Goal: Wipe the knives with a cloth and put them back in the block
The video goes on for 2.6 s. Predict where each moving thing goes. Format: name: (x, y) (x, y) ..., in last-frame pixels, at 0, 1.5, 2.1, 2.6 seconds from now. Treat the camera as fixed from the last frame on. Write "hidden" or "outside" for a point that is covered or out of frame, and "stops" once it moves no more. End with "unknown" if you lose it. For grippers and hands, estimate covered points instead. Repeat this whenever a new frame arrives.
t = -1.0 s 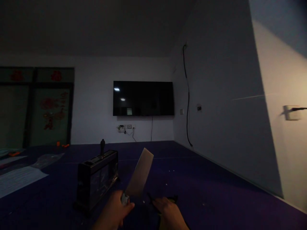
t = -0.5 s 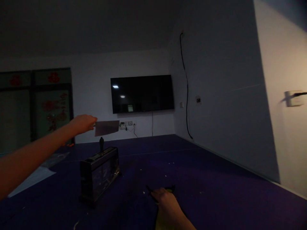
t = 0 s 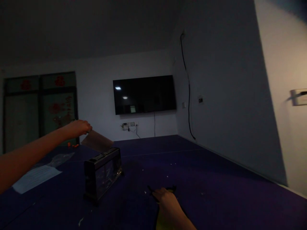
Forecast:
steel cleaver: hidden (100, 140) (109, 143) (114, 152)

